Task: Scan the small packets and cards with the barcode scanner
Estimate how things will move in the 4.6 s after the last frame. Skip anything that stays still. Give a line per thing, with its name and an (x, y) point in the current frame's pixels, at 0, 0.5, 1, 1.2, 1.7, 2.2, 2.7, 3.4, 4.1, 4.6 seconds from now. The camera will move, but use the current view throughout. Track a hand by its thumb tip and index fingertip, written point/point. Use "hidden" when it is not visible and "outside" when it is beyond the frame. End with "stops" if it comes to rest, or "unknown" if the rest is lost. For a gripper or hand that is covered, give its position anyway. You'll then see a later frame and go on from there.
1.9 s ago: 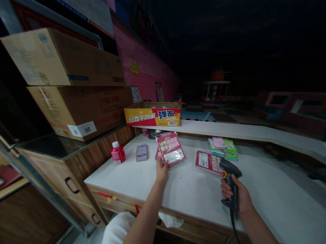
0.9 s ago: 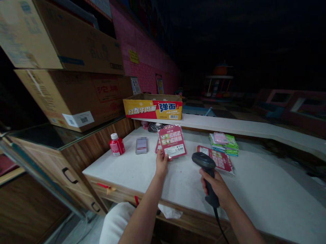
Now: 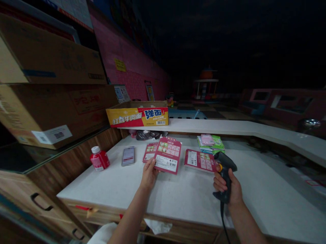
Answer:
black barcode scanner: (226, 172) (228, 172) (228, 171) (228, 172) (227, 173) (226, 174) (224, 175) (196, 182) (198, 184) (223, 175)
pink card packet: (168, 155) (192, 161) (200, 159) (202, 159) stops
pink card packet: (150, 152) (150, 152) (150, 152) (150, 152) (150, 152) (154, 154) (156, 152) (157, 152) (157, 152) (161, 153)
left hand: (156, 159)/(158, 159) (180, 144)/(180, 151) (192, 166)/(188, 156) (194, 166)/(193, 160) (173, 159)/(171, 154) (153, 161)/(141, 157) (153, 158)/(151, 157) (152, 160)/(153, 156) (152, 159)/(154, 156) (155, 160)/(155, 159)
right hand: (228, 169)/(219, 171) (231, 169)/(222, 170) (230, 167)/(221, 170) (230, 168)/(223, 172) (229, 170)/(222, 172) (226, 171)/(220, 173) (223, 172)/(219, 174) (187, 180)/(190, 182) (190, 181)/(192, 183) (222, 170)/(220, 177)

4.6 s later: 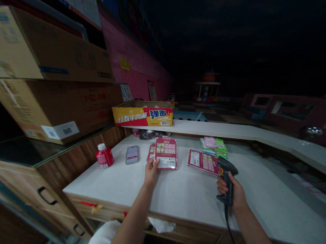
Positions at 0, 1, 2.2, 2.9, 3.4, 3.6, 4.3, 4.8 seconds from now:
black barcode scanner: (228, 177) (233, 175) (233, 176) (231, 178) (230, 180) (223, 180) (199, 185) (199, 185)
pink card packet: (166, 153) (191, 159) (207, 161) (204, 163) stops
left hand: (160, 159)/(160, 158) (179, 152)/(177, 153) (195, 168)/(191, 158) (155, 162)/(144, 159) (158, 157)/(156, 157) (157, 159)/(156, 156) stops
right hand: (226, 172)/(224, 179) (233, 171)/(231, 181) (232, 173)/(228, 176) (230, 174)/(227, 178) (228, 176)/(224, 179) (221, 177)/(217, 181) (190, 182)/(193, 187) (191, 182)/(192, 185)

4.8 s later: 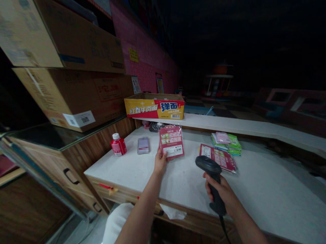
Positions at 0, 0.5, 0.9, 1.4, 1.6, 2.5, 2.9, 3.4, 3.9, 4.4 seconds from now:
black barcode scanner: (212, 178) (238, 173) (245, 173) (247, 172) (247, 172) (246, 174) (245, 174) (244, 175) (239, 176) (215, 177)
pink card packet: (172, 142) (172, 144) (184, 142) (207, 154) (216, 154) stops
left hand: (168, 150)/(167, 147) (172, 152)/(166, 147) (173, 144)/(173, 145) (198, 142)/(195, 146) (206, 154)/(203, 146) (186, 148)/(182, 143) (168, 150)/(158, 147) unknown
right hand: (204, 174)/(205, 177) (237, 169)/(230, 173) (247, 171)/(236, 170) (249, 170)/(239, 170) (250, 170)/(241, 171) (248, 172)/(240, 173) (246, 172)/(238, 173) (245, 172)/(238, 173) (237, 172)/(233, 177) (206, 173)/(207, 176)

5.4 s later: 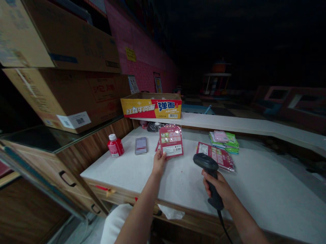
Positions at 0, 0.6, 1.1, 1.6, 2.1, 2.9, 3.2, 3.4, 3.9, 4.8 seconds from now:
black barcode scanner: (210, 175) (241, 173) (245, 173) (245, 172) (243, 172) (243, 175) (242, 175) (241, 176) (239, 176) (207, 174)
pink card packet: (171, 141) (175, 143) (196, 151) (211, 154) stops
left hand: (168, 152)/(166, 148) (167, 151)/(164, 149) (184, 140)/(183, 143) (201, 146)/(200, 143) (218, 161)/(212, 153) (169, 152)/(157, 148) (168, 153)/(158, 151) (162, 151)/(159, 150) (160, 148)/(159, 149) (162, 148)/(162, 148)
right hand: (202, 171)/(204, 175) (240, 168)/(237, 177) (247, 169)/(240, 174) (246, 168)/(236, 169) (244, 168)/(238, 174) (242, 172)/(238, 176) (241, 172)/(235, 174) (239, 172)/(235, 174) (237, 172)/(234, 175) (199, 171)/(201, 175)

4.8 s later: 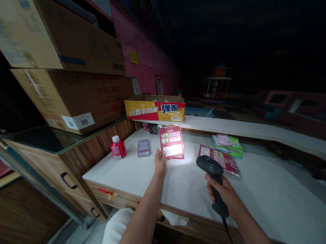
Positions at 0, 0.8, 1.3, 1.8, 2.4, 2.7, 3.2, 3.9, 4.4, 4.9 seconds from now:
black barcode scanner: (213, 178) (241, 180) (242, 178) (243, 178) (243, 177) (243, 179) (242, 180) (237, 181) (217, 180) (219, 181)
pink card packet: (172, 142) (175, 144) (192, 151) (204, 152) (217, 154) (220, 157) stops
left hand: (166, 151)/(165, 150) (166, 149)/(167, 149) (173, 140)/(178, 145) unknown
right hand: (205, 175)/(207, 180) (240, 175)/(233, 180) (244, 174)/(234, 176) (244, 174)/(233, 174) (244, 174)/(234, 175) (243, 175)/(234, 176) (241, 178)/(234, 179) (233, 177)/(228, 180) (209, 175)/(211, 180) (212, 176)/(213, 180)

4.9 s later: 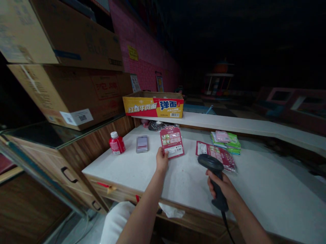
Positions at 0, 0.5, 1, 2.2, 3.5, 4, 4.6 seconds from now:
black barcode scanner: (214, 176) (241, 176) (243, 174) (240, 173) (236, 171) (237, 174) (201, 166)
pink card packet: (172, 142) (172, 140) (199, 150) (214, 149) (207, 150) (186, 133) (173, 135)
left hand: (169, 150)/(167, 149) (168, 148)/(166, 145) (189, 138)/(185, 141) (205, 157)/(203, 152) (195, 149)/(191, 146) (180, 145)/(179, 143) (176, 146)/(172, 142)
right hand: (208, 171)/(208, 175) (239, 172)/(233, 176) (244, 172)/(236, 174) (240, 169)/(232, 171) (236, 167)/(228, 169) (236, 170)/(228, 172) (194, 163)/(194, 166)

